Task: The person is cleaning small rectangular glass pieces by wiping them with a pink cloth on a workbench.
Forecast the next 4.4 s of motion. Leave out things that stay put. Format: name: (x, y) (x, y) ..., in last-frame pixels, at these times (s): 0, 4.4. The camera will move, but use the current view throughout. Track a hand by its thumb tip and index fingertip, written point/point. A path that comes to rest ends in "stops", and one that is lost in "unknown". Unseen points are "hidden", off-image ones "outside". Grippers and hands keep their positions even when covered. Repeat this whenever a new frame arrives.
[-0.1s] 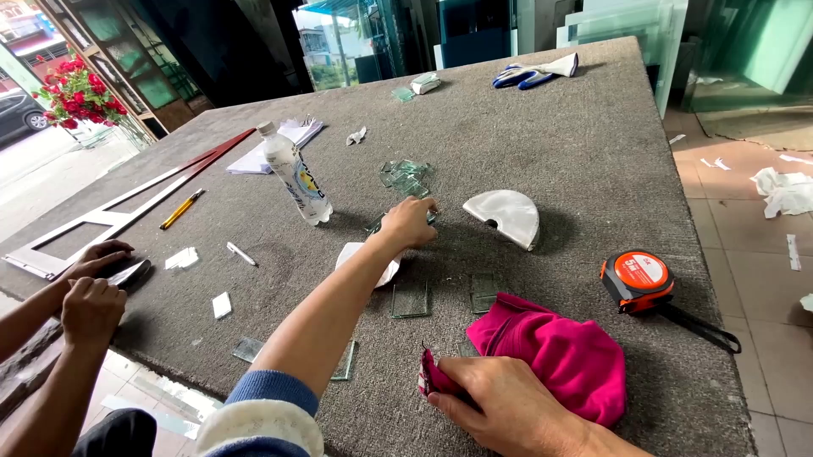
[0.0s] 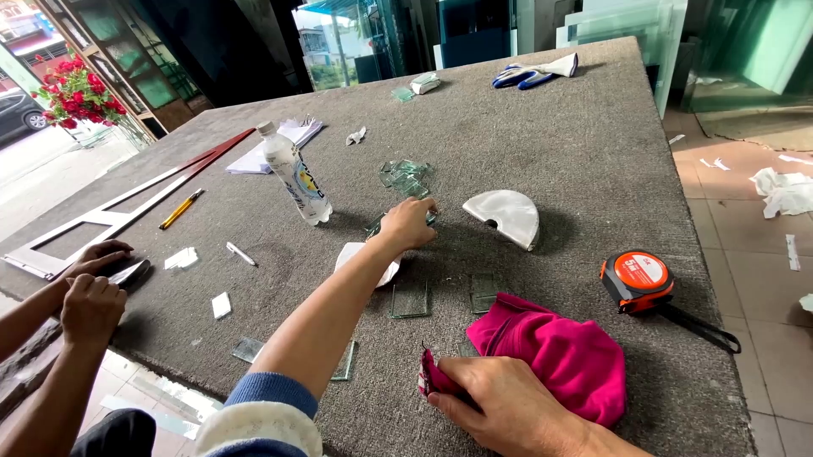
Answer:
pink cloth: (546, 355) (544, 318)
handful of small glass pieces: (381, 225) (197, 283)
left hand: (429, 234)/(435, 213) (141, 289)/(141, 277)
right hand: (430, 398)/(454, 395) (486, 363)/(487, 349)

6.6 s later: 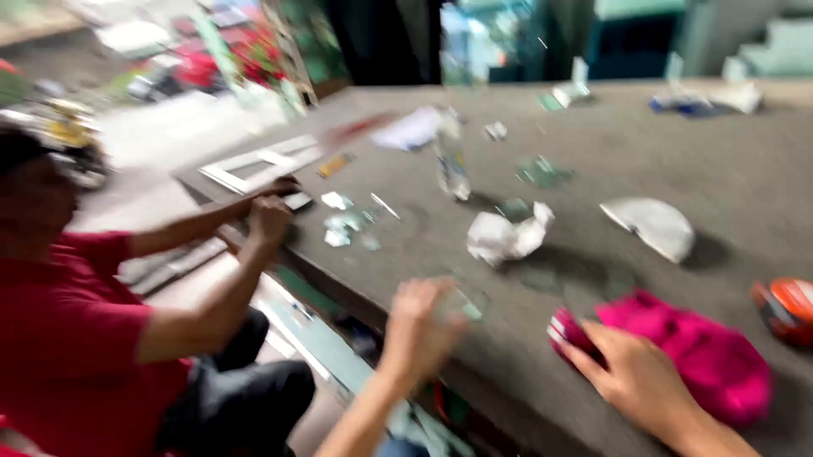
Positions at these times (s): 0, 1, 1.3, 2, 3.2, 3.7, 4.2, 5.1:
pink cloth: (673, 353) (640, 321) (639, 329) (660, 332) (652, 337) (669, 342) (618, 349) (609, 334)
small rectangular glass piece: hidden (578, 320) (598, 335) (570, 326) (558, 313) (569, 320) (581, 327) (577, 336)
left hand: (465, 321)/(457, 287) (587, 325)/(575, 311) (590, 327)/(572, 316) (567, 314)/(560, 310) (554, 304)/(547, 300) (567, 314)/(565, 317) (581, 327)/(573, 320) (567, 318)/(563, 315)
right hand: (563, 351)/(572, 349) (594, 319)/(585, 304) (605, 329)/(597, 314) (616, 304)/(623, 329) (579, 338)/(566, 323) (585, 342)/(586, 328) (609, 347)/(608, 333) (600, 340)/(590, 317)

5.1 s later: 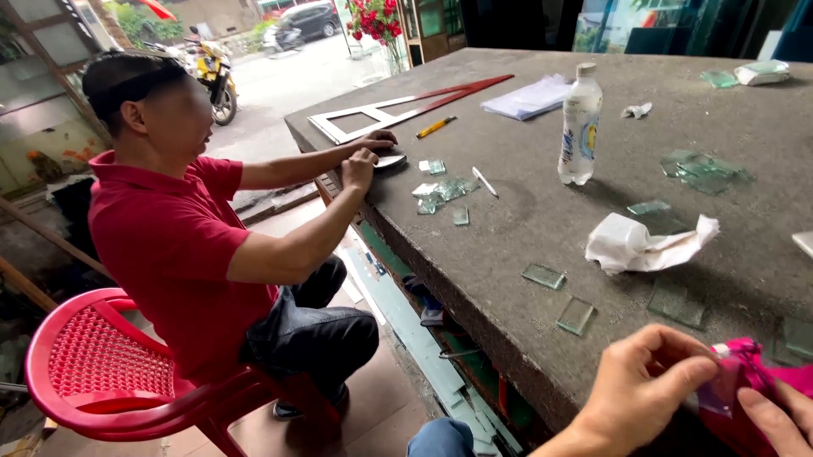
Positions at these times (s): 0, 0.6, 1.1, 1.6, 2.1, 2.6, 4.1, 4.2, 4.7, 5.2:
pink cloth: (760, 394) outside outside outside (778, 391) (761, 394) (771, 391) stops
crumpled white paper: (648, 244) (648, 244) (648, 244) (662, 241) (665, 245) (688, 254) (681, 260) (683, 261) (662, 264) (704, 270)
small rectangular glass piece: (715, 385) (520, 252) (518, 255) stops
left hand: (713, 363)/(707, 357) (536, 245)/(536, 244) (540, 250)/(538, 226) (633, 230)/(612, 214) (647, 244)/(606, 229) (652, 251)/(636, 227) (702, 284)/(711, 260) (709, 273)/(713, 261) (721, 268)/(708, 255) (721, 261)/(682, 247)
right hand: (744, 397)/(734, 363) (726, 383)/(743, 408) (720, 388)/(712, 388) (719, 391)/(719, 404) (720, 395)/(724, 365) (724, 398)/(719, 376) (718, 391)/(722, 364) (717, 392)/(723, 365) (717, 392)/(722, 366) (720, 393)/(715, 361)

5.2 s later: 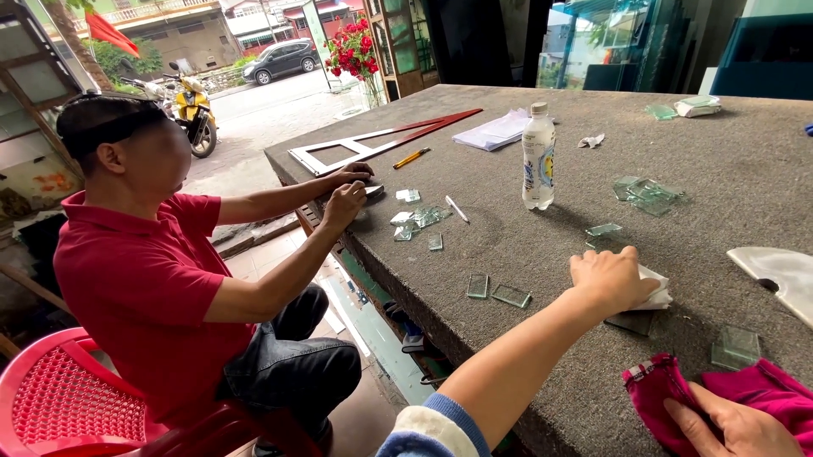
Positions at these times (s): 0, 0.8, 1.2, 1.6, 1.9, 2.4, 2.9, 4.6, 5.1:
pink cloth: (719, 406) (721, 406) (717, 405) (721, 405) (769, 430) (765, 433) (773, 443) (777, 441) (785, 448)
crumpled white paper: (645, 289) (572, 247) (576, 249) (587, 270) (577, 266) (535, 229) (515, 233) stops
small greenish glass piece: (603, 230) (603, 230) (603, 230) (603, 230) (603, 230) (603, 230) (600, 223) (424, 238) (421, 236)
left hand: (661, 279)/(628, 267) (557, 263)/(563, 235) (566, 266)/(574, 242) (576, 278)/(585, 247) (576, 285)/(570, 246) (529, 246)/(527, 209) (580, 232)/(584, 216) (377, 202)/(375, 209) (607, 259)/(593, 234)
right hand: (673, 406)/(667, 375) (674, 413)/(680, 379) (671, 411)/(680, 378) (668, 410)/(670, 377) (654, 401)/(653, 405) (647, 400)/(647, 408) (645, 409)/(661, 426) (667, 408)/(658, 399) (659, 411)/(665, 423)

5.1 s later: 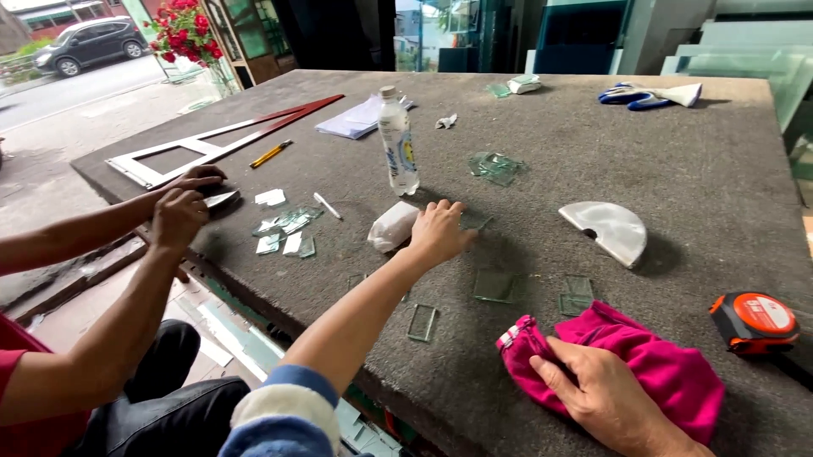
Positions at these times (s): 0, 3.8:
pile of greenish glass pieces: (497, 166) (479, 162)
left hand: (475, 232)/(461, 210) (464, 168)/(467, 161)
right hand: (533, 364)/(539, 371) (524, 381)/(536, 382)

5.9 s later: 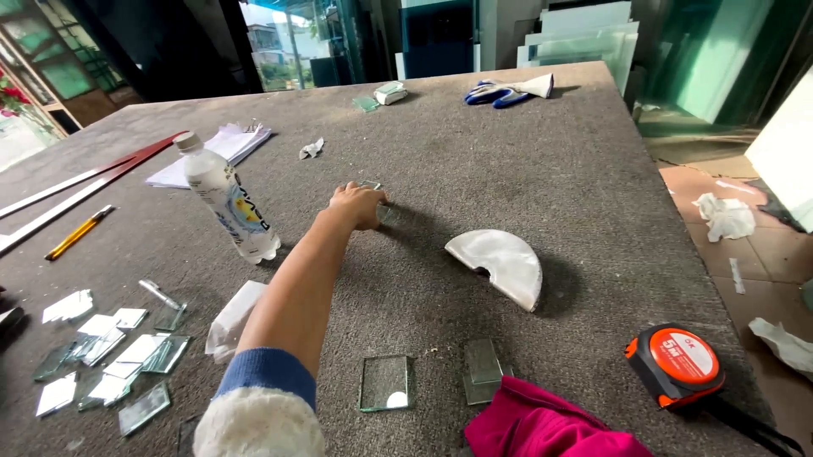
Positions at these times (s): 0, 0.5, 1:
left hand: (388, 226)/(384, 202) (368, 217)/(372, 195) (295, 279)/(297, 243)

